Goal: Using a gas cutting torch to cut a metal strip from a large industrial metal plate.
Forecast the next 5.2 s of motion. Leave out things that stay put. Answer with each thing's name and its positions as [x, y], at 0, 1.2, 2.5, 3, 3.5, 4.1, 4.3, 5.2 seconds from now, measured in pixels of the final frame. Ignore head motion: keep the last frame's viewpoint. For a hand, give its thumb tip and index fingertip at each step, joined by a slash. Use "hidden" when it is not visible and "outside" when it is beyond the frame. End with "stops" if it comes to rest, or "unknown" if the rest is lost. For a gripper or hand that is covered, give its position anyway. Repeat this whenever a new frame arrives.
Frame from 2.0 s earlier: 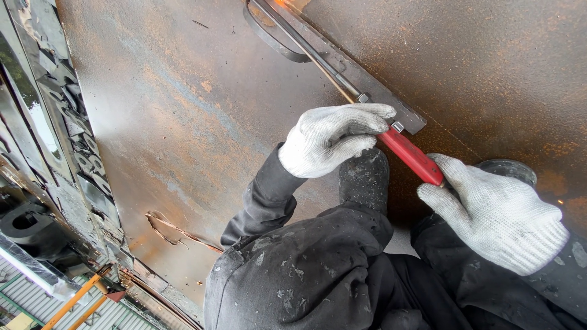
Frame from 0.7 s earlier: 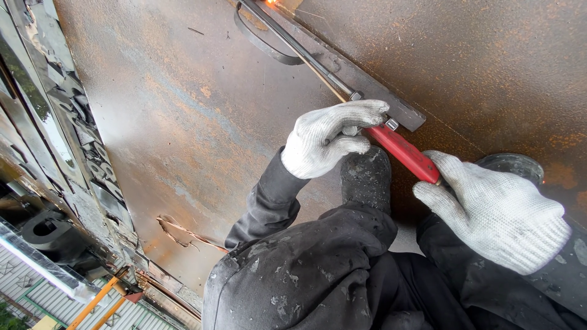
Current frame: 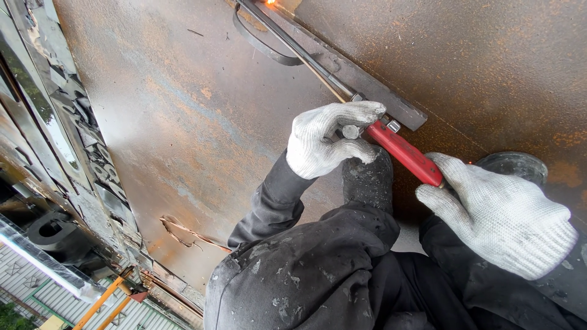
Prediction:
gas cutting torch with red handle: [357, 98] [361, 102] [366, 107] [367, 109] [367, 112] [370, 114] [370, 116] [376, 117]
left hand: [371, 163]/[369, 118] [375, 167]/[373, 119] [380, 175]/[381, 129] [379, 177]/[381, 132] [378, 179]/[382, 135] [382, 183]/[386, 138] [382, 183]/[386, 138] [385, 188]/[393, 142]
right hand: [420, 194]/[433, 159] [426, 203]/[438, 166] [429, 207]/[442, 173] [430, 208]/[444, 174] [429, 211]/[445, 176] [431, 213]/[446, 178] stops

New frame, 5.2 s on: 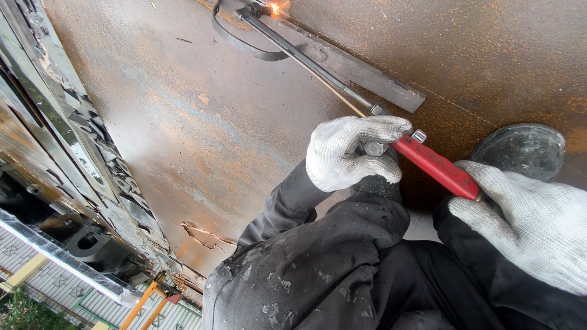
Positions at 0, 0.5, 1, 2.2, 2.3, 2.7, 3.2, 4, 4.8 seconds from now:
gas cutting torch with red handle: [376, 110] [379, 113] [380, 115] [384, 119] [384, 120] [385, 119] [387, 121] [389, 123] [394, 127]
left hand: [392, 182]/[394, 133] [394, 186]/[396, 136] [396, 189]/[398, 140] [399, 192]/[406, 144] [398, 192]/[406, 144] [399, 194]/[406, 145] [401, 195]/[410, 147] [402, 200]/[410, 152] [404, 204]/[414, 157]
right hand: [450, 206]/[461, 168] [451, 209]/[463, 172] [453, 212]/[463, 174] [454, 218]/[465, 178] [456, 218]/[466, 177] [455, 218]/[467, 180] [456, 220]/[469, 181] [460, 224]/[471, 185] [457, 229]/[474, 189]

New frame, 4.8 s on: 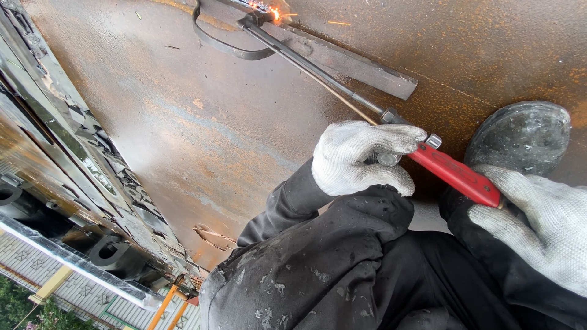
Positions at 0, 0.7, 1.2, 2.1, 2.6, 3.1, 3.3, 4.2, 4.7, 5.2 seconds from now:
gas cutting torch with red handle: [388, 116] [391, 119] [393, 121] [396, 126] [396, 126] [398, 129] [398, 129] [399, 132] [401, 134] [404, 136]
left hand: [404, 192]/[408, 143] [406, 198]/[413, 147] [406, 199]/[414, 150] [410, 203]/[415, 158] [411, 206]/[420, 158] [412, 208]/[422, 162] [412, 208]/[423, 163] [414, 211]/[423, 165] [413, 213]/[420, 169] [416, 214]/[426, 170]
right hand: [466, 215]/[481, 172] [470, 220]/[482, 180] [476, 220]/[484, 178] [476, 227]/[484, 186] [475, 226]/[485, 185] [477, 228]/[487, 187] [477, 227]/[488, 187] [481, 232]/[492, 190] [485, 234]/[497, 190] [486, 238]/[499, 193]

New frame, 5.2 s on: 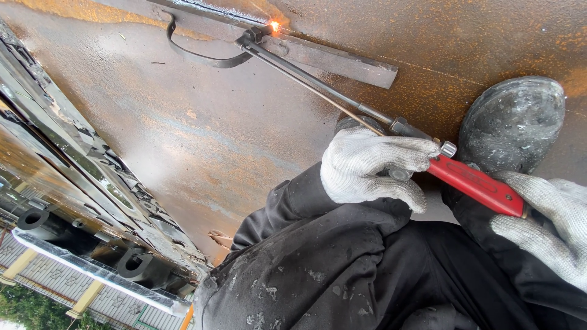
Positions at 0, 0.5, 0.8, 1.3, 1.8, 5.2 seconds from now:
gas cutting torch with red handle: [398, 126] [400, 127] [403, 128] [401, 130] [402, 129] [424, 142]
left hand: [413, 207]/[421, 162] [415, 207]/[426, 162] [415, 204]/[427, 163] [415, 211]/[424, 166] [415, 212]/[426, 167] [427, 219]/[446, 184]

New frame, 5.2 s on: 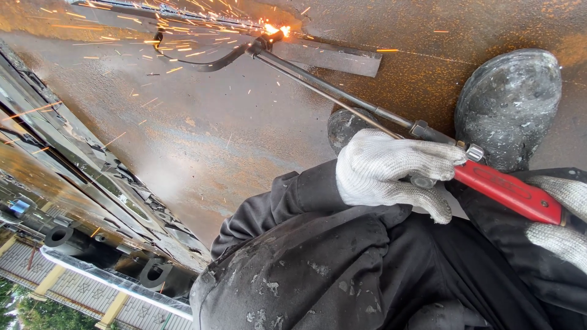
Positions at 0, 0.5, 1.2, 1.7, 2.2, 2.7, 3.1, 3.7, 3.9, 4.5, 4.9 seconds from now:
gas cutting torch with red handle: [419, 130] [427, 138] [371, 131] [385, 129] [381, 126] [375, 125] [375, 125] [376, 126] [376, 124] [379, 126] [382, 126]
left hand: [429, 209]/[444, 171] [438, 205]/[473, 200] [399, 211]/[404, 173] [405, 205]/[414, 171] [400, 190]/[411, 163] [397, 197]/[403, 165] [395, 192]/[403, 167] [396, 192]/[403, 169] [396, 195]/[400, 169] [395, 206]/[398, 169] [396, 209]/[401, 169]

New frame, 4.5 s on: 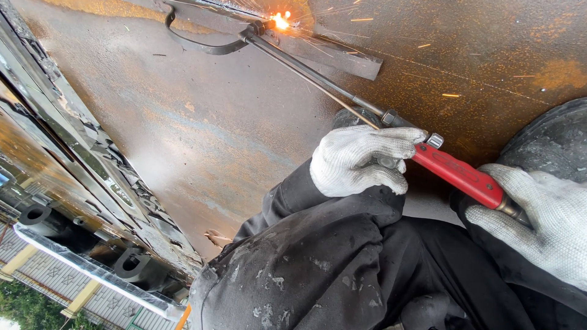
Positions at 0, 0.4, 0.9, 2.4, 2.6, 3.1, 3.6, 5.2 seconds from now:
gas cutting torch with red handle: [389, 118] [392, 119] [394, 124] [404, 130] [406, 131] [410, 131] [412, 133] [428, 139]
left hand: [399, 191]/[407, 153] [400, 195]/[410, 152] [399, 197]/[412, 155] [406, 207]/[421, 163] [406, 203]/[421, 166] [409, 209]/[424, 168] [412, 213]/[429, 171] [427, 218]/[451, 179]
right hand: [466, 215]/[479, 172] [472, 218]/[481, 176] [472, 224]/[479, 181] [481, 231]/[491, 189] [481, 234]/[492, 191] [495, 234]/[495, 209] [491, 235]/[495, 197] [526, 225]/[513, 216]

